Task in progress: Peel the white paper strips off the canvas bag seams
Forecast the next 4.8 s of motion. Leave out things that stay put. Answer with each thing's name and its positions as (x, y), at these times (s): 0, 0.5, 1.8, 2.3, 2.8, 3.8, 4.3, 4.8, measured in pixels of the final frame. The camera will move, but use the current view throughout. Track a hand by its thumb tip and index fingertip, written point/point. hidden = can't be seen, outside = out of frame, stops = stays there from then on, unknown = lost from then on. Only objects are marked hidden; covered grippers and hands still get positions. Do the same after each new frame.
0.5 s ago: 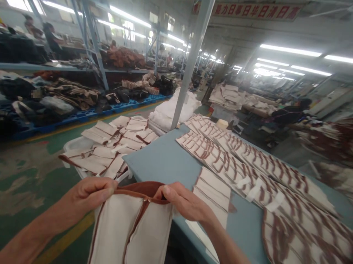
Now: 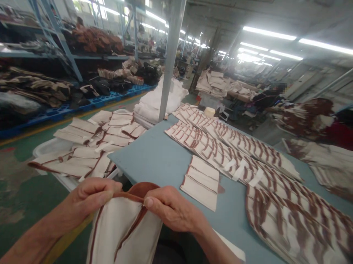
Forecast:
cream canvas bag with brown trim: (126, 229) (197, 225) (267, 246) (269, 251) (216, 258) hidden hidden (174, 261)
right hand: (141, 203)/(159, 214) (202, 203)/(215, 213) (234, 170)/(221, 178) unknown

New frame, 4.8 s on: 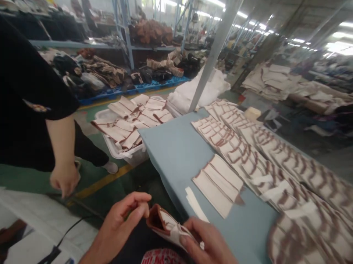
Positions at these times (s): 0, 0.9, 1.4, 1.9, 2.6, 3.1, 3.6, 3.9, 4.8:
cream canvas bag with brown trim: (168, 227) (161, 206) (162, 228) (175, 229) (173, 220) (170, 205) (186, 221) (189, 227) (188, 243)
left hand: (149, 204)/(152, 205) (161, 219)/(164, 228) (170, 225)/(169, 243) (178, 220)/(177, 237) (175, 208)/(174, 224) (174, 202)/(178, 215) (180, 209)/(181, 222) (183, 212)/(180, 227) (187, 222)/(186, 240)
right hand: (179, 241)/(182, 245) (169, 214)/(169, 223) (164, 235)/(176, 231) (178, 217)/(184, 227) (184, 214)/(179, 221) (182, 208)/(179, 216) (196, 208)/(192, 214) (196, 215)/(190, 219) (193, 219)/(197, 234)

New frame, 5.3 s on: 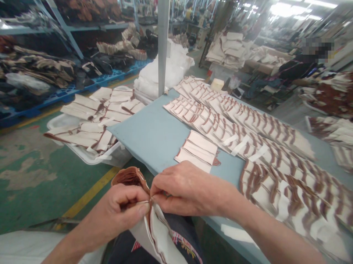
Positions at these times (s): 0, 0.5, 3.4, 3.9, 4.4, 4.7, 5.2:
cream canvas bag with brown trim: (148, 219) (148, 220) (157, 184) (164, 194) (169, 198) (174, 200) (175, 195)
white paper strip: (193, 191) (193, 191) (188, 185) (194, 181) (223, 197) (245, 209) (241, 191)
left hand: (148, 205)/(137, 221) (147, 197)/(140, 214) (161, 177)/(166, 176) (171, 183)/(176, 175) (175, 184)/(177, 175) (178, 184)/(177, 175) (170, 177)/(171, 181)
right hand: (155, 197)/(162, 203) (147, 181)/(149, 186) (177, 166)/(178, 171) (197, 169)/(193, 171) (254, 187)/(249, 199) (276, 198)/(273, 210) (277, 178)/(253, 180)

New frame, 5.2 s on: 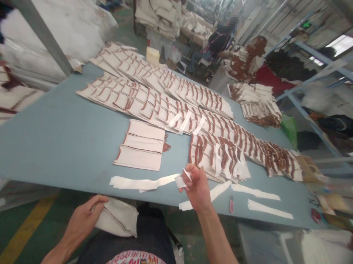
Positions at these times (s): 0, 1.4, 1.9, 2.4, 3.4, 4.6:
cream canvas bag with brown trim: (116, 218) outside hidden outside hidden hidden
white paper strip: (183, 178) outside hidden outside hidden outside
left hand: (102, 201)/(108, 202) outside unknown
right hand: (200, 165)/(186, 171) outside/(62, 261) unknown

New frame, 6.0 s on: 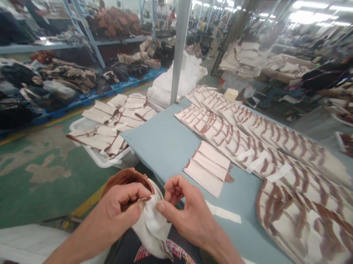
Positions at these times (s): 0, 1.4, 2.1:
cream canvas bag with brown trim: (143, 213) (169, 248) (162, 242)
white paper strip: (154, 214) (161, 253) outside
left hand: (148, 203)/(150, 214) (153, 219)/(171, 225) (157, 239)/(137, 240)
right hand: (151, 204)/(164, 194) (160, 230)/(169, 226) (177, 258)/(181, 259)

